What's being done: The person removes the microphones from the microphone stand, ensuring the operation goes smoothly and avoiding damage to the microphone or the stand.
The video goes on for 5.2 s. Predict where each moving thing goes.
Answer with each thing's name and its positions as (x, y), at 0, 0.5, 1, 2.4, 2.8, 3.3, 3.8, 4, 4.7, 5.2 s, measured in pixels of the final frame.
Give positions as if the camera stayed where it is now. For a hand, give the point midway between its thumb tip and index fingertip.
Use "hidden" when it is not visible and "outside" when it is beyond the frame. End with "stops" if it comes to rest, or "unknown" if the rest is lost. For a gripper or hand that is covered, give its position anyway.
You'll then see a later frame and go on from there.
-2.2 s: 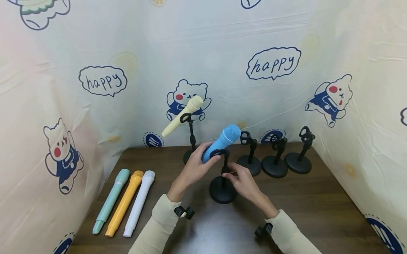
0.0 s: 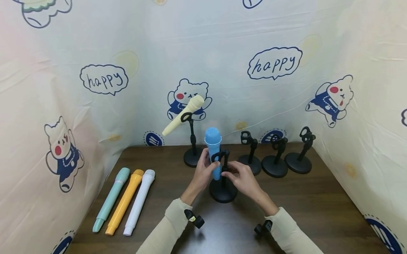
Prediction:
blue microphone: (214, 151) (215, 152) (215, 151) (216, 146) (215, 140) (214, 132) (213, 125) (211, 123) (192, 117) (176, 131)
left hand: (212, 156) (210, 146) (211, 147) (211, 138) (211, 131) (210, 123) (208, 115) (205, 111) (183, 102) (169, 116)

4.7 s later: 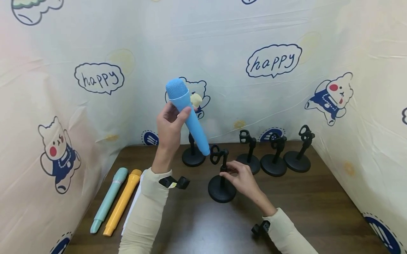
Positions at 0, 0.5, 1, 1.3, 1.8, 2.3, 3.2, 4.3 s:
blue microphone: (189, 118) (173, 132) (163, 152) (159, 163) (156, 180) (155, 191) (153, 197) (152, 199)
left hand: (180, 102) (166, 116) (160, 135) (158, 147) (154, 165) (154, 178) (151, 184) (191, 161)

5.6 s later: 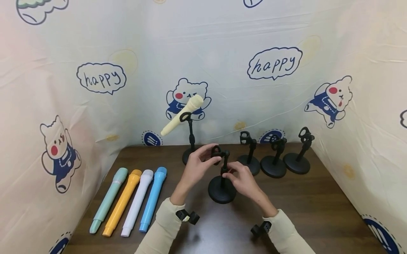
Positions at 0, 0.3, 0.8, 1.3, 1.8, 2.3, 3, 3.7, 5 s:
left hand: (214, 151) (213, 151) (213, 151) (213, 152) (213, 152) (213, 153) (213, 152) (212, 160) (212, 163)

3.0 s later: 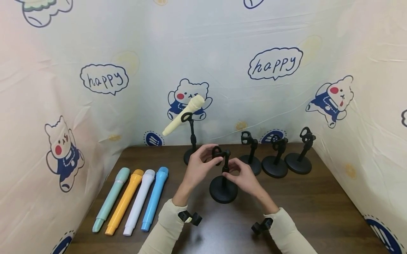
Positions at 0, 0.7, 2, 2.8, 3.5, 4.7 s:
left hand: (214, 152) (213, 160) (213, 163) stops

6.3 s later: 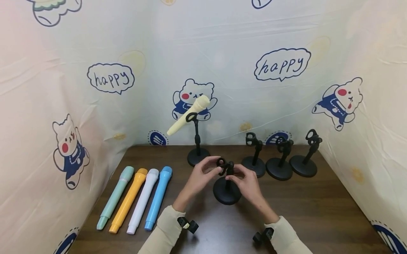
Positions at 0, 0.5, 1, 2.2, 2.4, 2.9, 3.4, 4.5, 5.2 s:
black microphone stand: (228, 183) (242, 181) (260, 180) (296, 182) (301, 183) (308, 181) stops
black microphone stand: (198, 140) (198, 140) (198, 140) (198, 140) (198, 140) (198, 139) (198, 139) (199, 143) (201, 148)
left hand: (215, 163) (202, 155) (192, 144) (187, 134) (188, 132) (193, 131) (192, 128) (193, 130) (196, 134)
right hand: (222, 173) (236, 169) (256, 168) (297, 170) (302, 170) (310, 170) (312, 170) (314, 171) (303, 173)

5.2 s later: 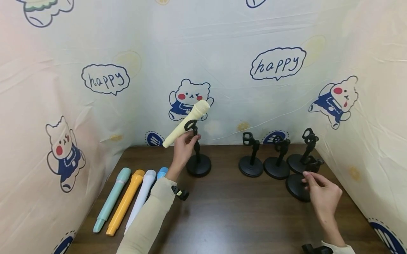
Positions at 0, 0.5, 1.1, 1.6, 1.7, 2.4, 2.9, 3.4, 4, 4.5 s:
cream microphone: (187, 123) (195, 128) (215, 137) (222, 143) (222, 143) (220, 142) (220, 143) (221, 141) (220, 143) (216, 146)
black microphone stand: (197, 148) (204, 155) (220, 166) (226, 170) stops
left hand: (193, 135) (202, 141) (220, 153) (227, 158) (226, 158) (213, 157) (216, 140) (225, 140) (221, 140) (215, 142)
right hand: (300, 172) (262, 171) (226, 169) (219, 166) stops

